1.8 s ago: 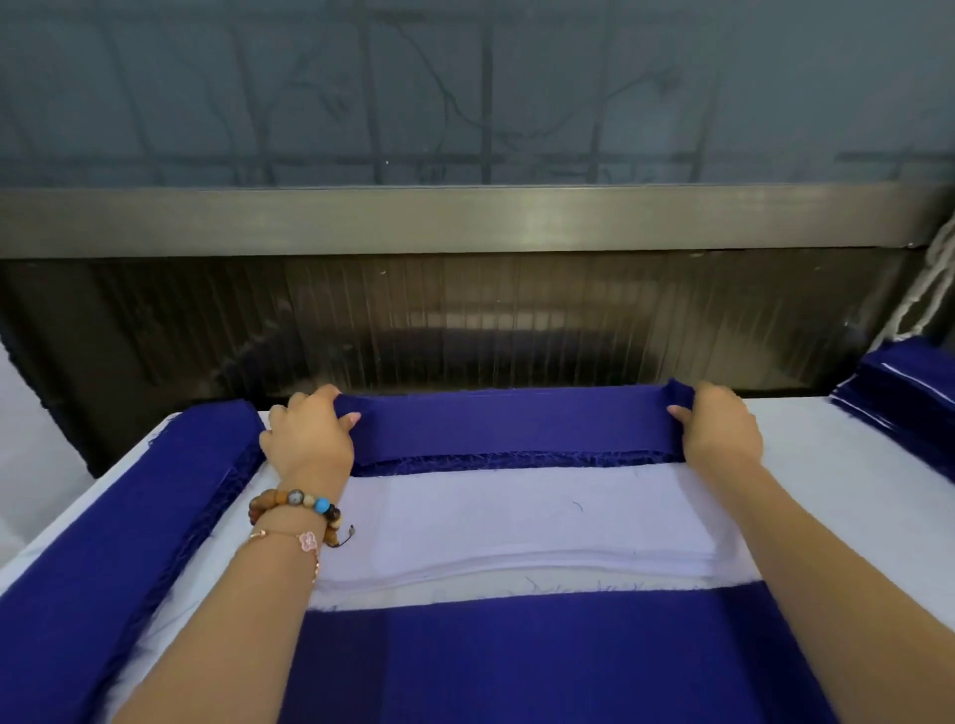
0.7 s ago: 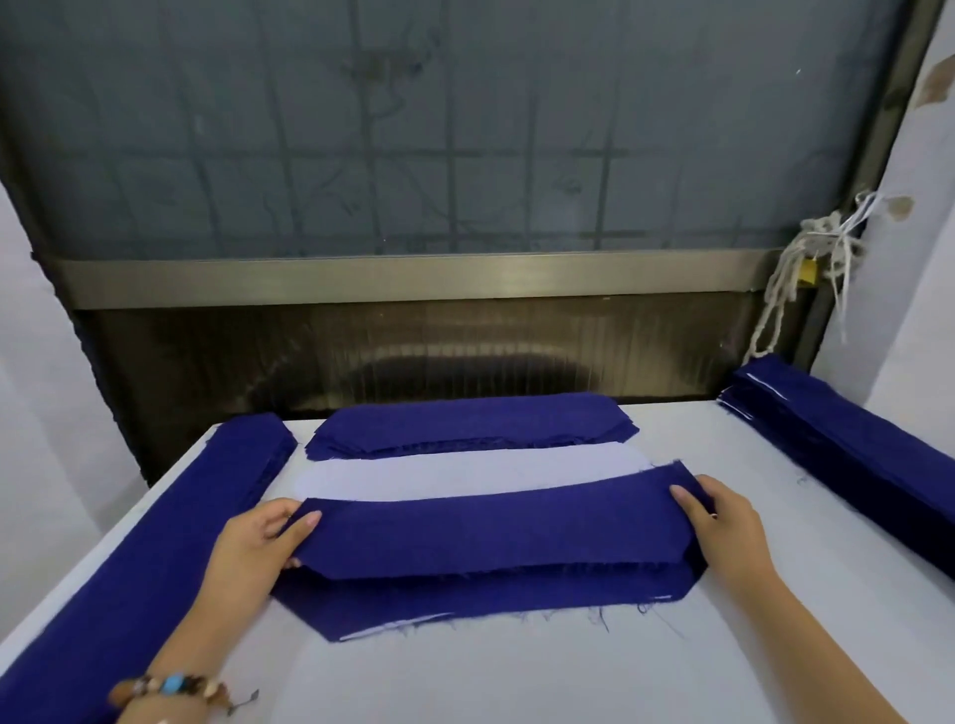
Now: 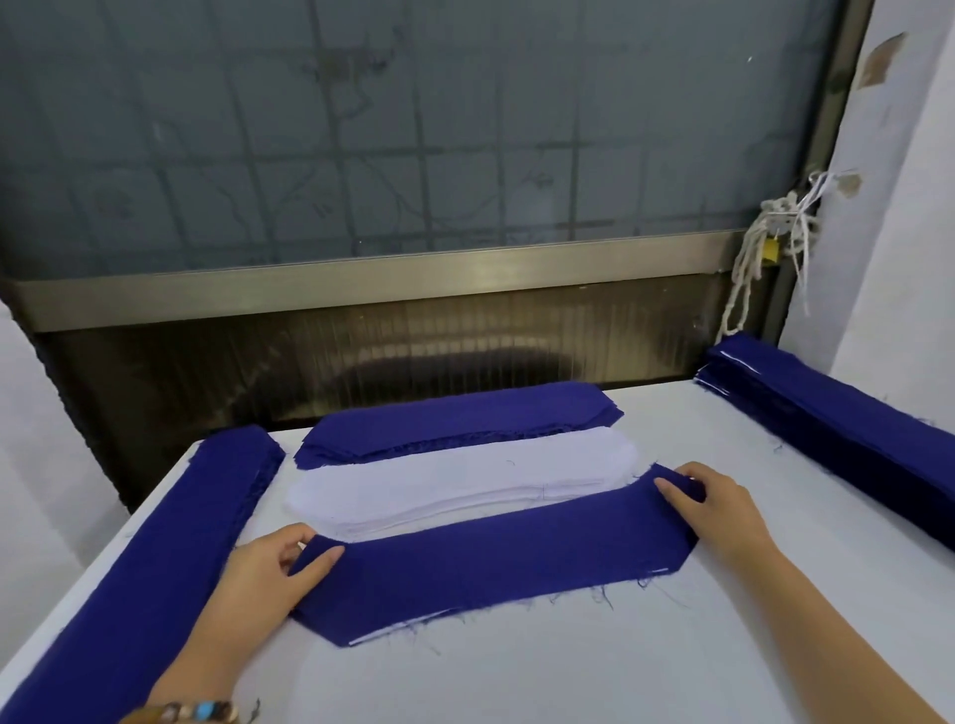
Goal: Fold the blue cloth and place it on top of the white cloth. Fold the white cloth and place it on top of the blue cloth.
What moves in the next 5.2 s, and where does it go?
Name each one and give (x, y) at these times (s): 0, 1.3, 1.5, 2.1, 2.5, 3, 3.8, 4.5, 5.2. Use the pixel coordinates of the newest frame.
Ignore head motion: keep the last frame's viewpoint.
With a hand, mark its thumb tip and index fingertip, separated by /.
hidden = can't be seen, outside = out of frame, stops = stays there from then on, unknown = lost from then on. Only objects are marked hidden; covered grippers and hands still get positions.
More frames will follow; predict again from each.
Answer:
left hand: (334, 554)/(320, 563) (295, 555)/(322, 562) (307, 541)/(322, 557) (450, 462)/(456, 459) (451, 459)/(444, 433) (459, 458)/(453, 455) (433, 463)/(442, 452) (435, 466)/(439, 457) (330, 487)/(323, 485)
right hand: (663, 484)/(667, 493) (679, 491)/(657, 495) (680, 503)/(666, 507) (500, 458)/(497, 442) (495, 458)/(496, 435) (491, 457)/(496, 451) (494, 453)/(495, 418) (513, 453)/(503, 435) (610, 442)/(622, 435)

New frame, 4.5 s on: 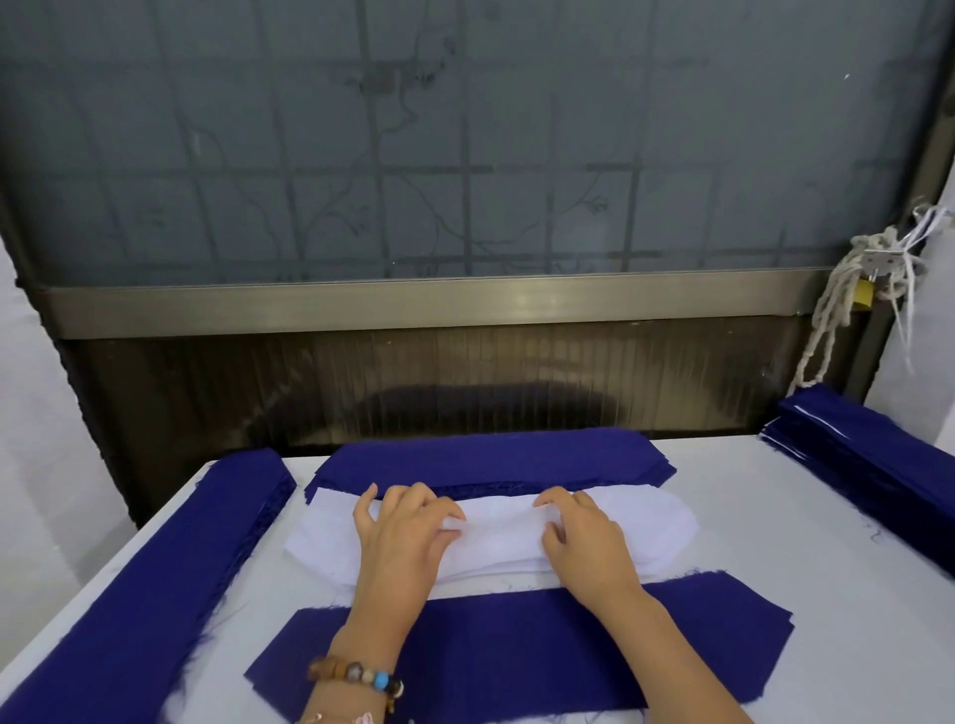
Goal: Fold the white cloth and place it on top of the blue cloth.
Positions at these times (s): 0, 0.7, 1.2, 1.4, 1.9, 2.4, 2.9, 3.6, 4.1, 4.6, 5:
white cloth panel: (497, 528) (503, 534) (502, 529) (503, 522) (500, 593) (507, 632) (506, 653) (509, 652) stops
left hand: (456, 520)/(461, 510) (337, 533)/(330, 530) (315, 510)/(324, 515) (327, 486)/(333, 486) (322, 567)/(329, 550) (330, 609)/(334, 590) (327, 634)/(335, 614) (323, 632)/(316, 617) (309, 588)/(315, 570) (342, 543)/(348, 532) (341, 535)/(325, 516)
right hand: (546, 512)/(536, 489) (663, 508)/(676, 499) (660, 474)/(671, 470) (681, 471)/(691, 471) (694, 532)/(684, 531) (697, 556)/(704, 561) (719, 571)/(719, 585) (720, 573)/(728, 585) (720, 555)/(708, 546) (641, 527)/(625, 493) (643, 513)/(652, 500)

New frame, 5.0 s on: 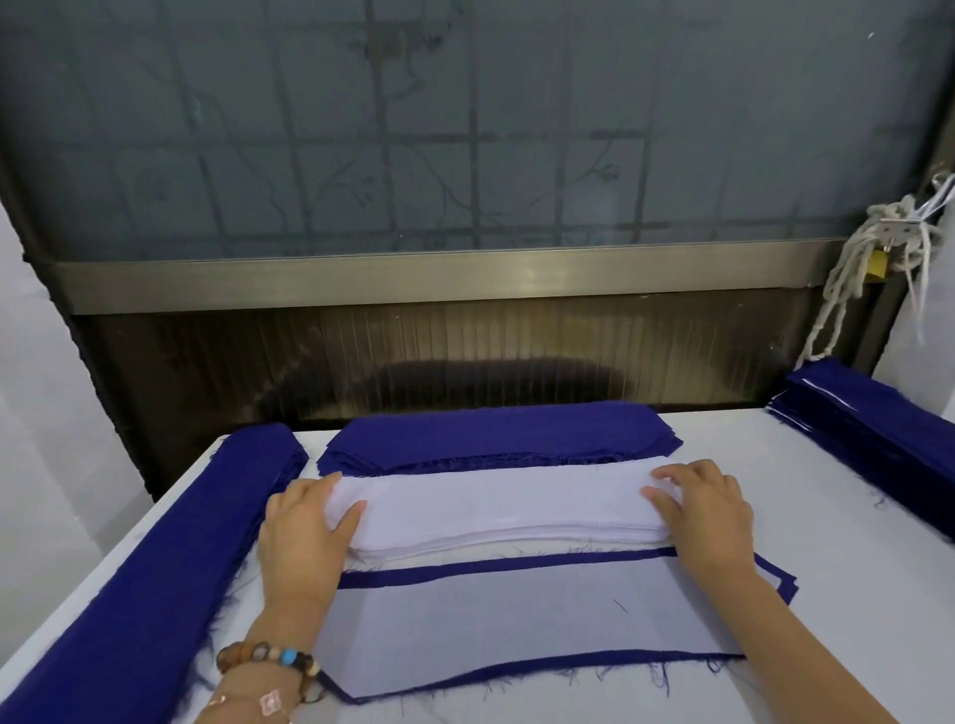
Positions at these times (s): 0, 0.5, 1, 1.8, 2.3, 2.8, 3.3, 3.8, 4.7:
white cloth panel: (504, 499) (506, 499) (507, 494) (502, 495) (502, 500) (503, 497) (510, 509) (533, 597) (527, 618)
left hand: (355, 505)/(338, 487) (362, 500)/(358, 512) (344, 503)/(345, 474) (314, 492)/(320, 469) (343, 499)/(357, 484) (325, 490)/(340, 483) (329, 499)/(333, 488) (353, 594)/(352, 592) (347, 594)/(323, 605)
right hand: (651, 483)/(660, 470) (650, 484)/(657, 485) (655, 488)/(663, 488) (654, 487)/(667, 458) (665, 480)/(659, 474) (662, 491)/(656, 486) (697, 455)/(691, 457) (717, 521)/(733, 525) (717, 554)/(741, 556)

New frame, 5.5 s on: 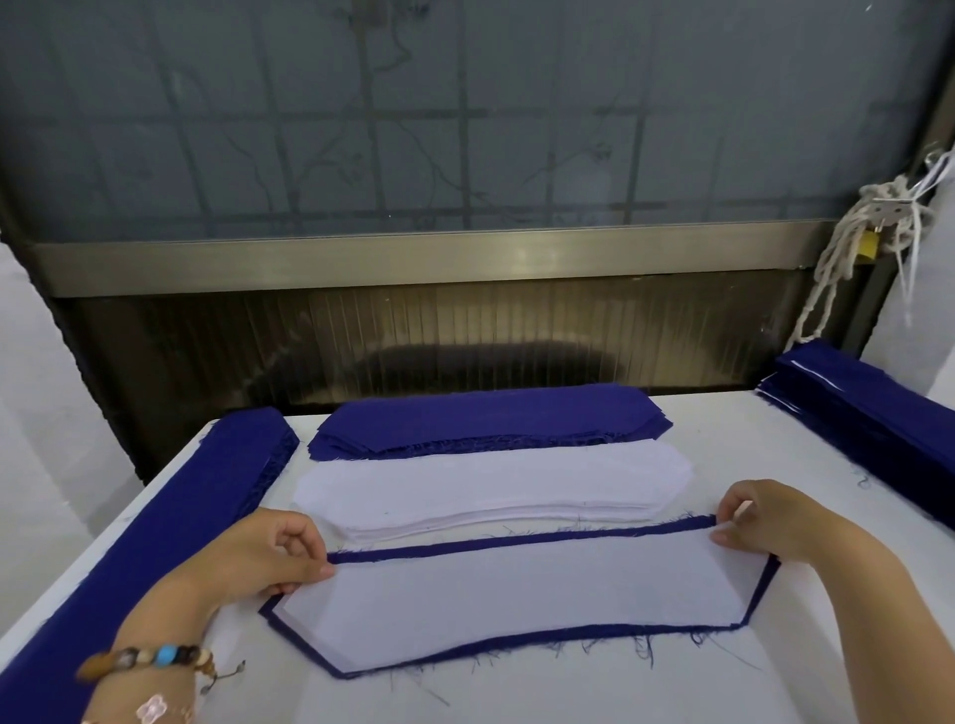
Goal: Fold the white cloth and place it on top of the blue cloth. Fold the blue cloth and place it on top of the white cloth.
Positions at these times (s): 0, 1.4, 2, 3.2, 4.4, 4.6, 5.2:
blue cloth panel: (489, 413) (489, 413) (490, 412) (488, 412) (488, 409) (490, 406) (520, 473)
left hand: (335, 574)/(323, 569) (402, 417)/(408, 425) (360, 422)/(330, 432) (350, 416)/(341, 399) (332, 406)/(320, 400) (331, 403)/(319, 395) (324, 464)/(321, 454)
right hand: (710, 536)/(723, 526) (595, 411)/(582, 403) (608, 410)/(639, 410) (599, 419)/(625, 393) (643, 407)/(634, 389) (644, 403)/(637, 373) (718, 462)/(709, 424)

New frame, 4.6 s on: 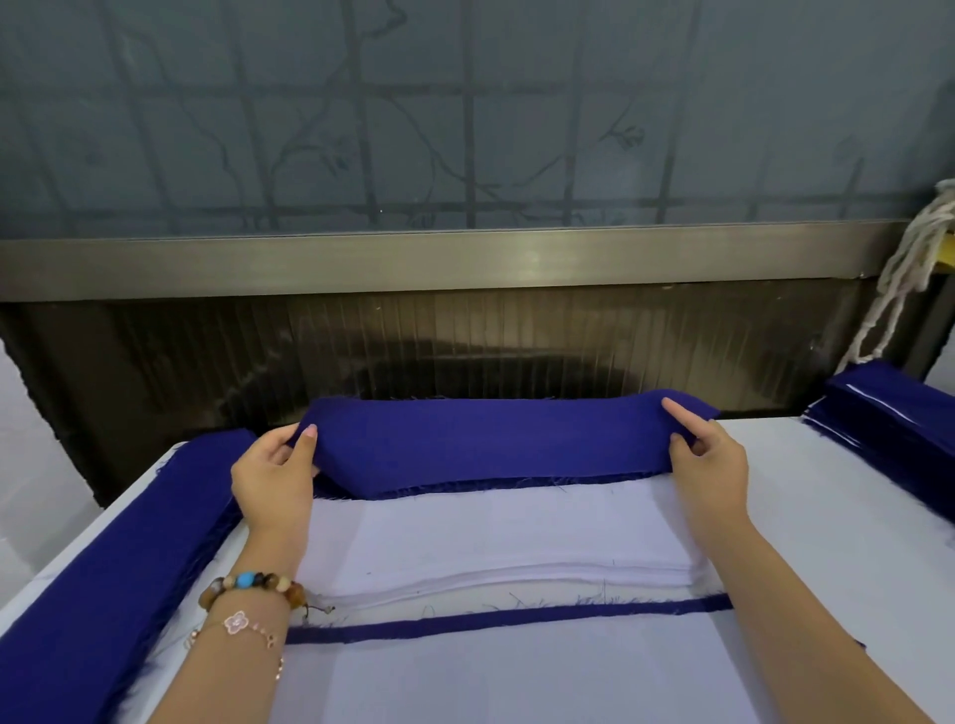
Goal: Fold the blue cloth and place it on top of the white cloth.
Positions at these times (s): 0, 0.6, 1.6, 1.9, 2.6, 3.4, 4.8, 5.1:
blue cloth panel: (495, 439) (529, 522) (534, 610) (535, 663) (533, 670) (528, 668) stops
left hand: (308, 430)/(295, 419) (292, 509)/(291, 495) (261, 600)/(267, 593) (303, 630)/(283, 647) (286, 639)/(265, 658) (268, 639)/(268, 623) (358, 649)/(326, 656) (332, 517)/(339, 502)
right hand: (678, 435)/(670, 399) (778, 518)/(766, 468) (852, 597)/(807, 549) (805, 605)/(776, 607) (814, 616)/(776, 601) (827, 622)/(794, 603) (735, 599)/(734, 604) (696, 518)/(689, 494)

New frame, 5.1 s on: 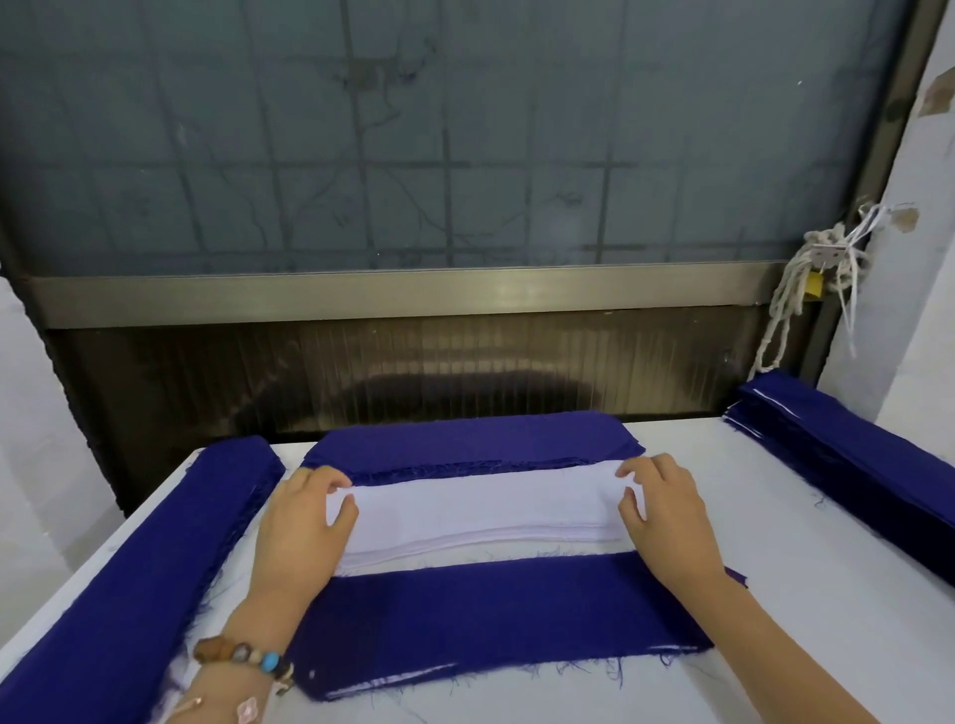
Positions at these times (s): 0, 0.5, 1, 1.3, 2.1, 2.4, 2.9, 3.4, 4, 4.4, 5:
left hand: (344, 494)/(348, 483) (387, 451)/(381, 448) (374, 453)/(377, 452) (354, 460)/(323, 451) (342, 454)/(308, 444) (330, 453)/(309, 453) (332, 457)/(315, 454) (334, 425)/(329, 425) (320, 430)/(319, 427) (328, 428)/(317, 418) (323, 447)/(335, 441)
right hand: (623, 488)/(619, 471) (569, 446)/(568, 439) (571, 448)/(572, 447) (577, 446)/(605, 434) (589, 446)/(589, 456) (599, 450)/(621, 437) (600, 449)/(603, 441) (599, 448)/(605, 441) (599, 447)/(606, 444) (598, 446)/(592, 435) (590, 452)/(604, 400)

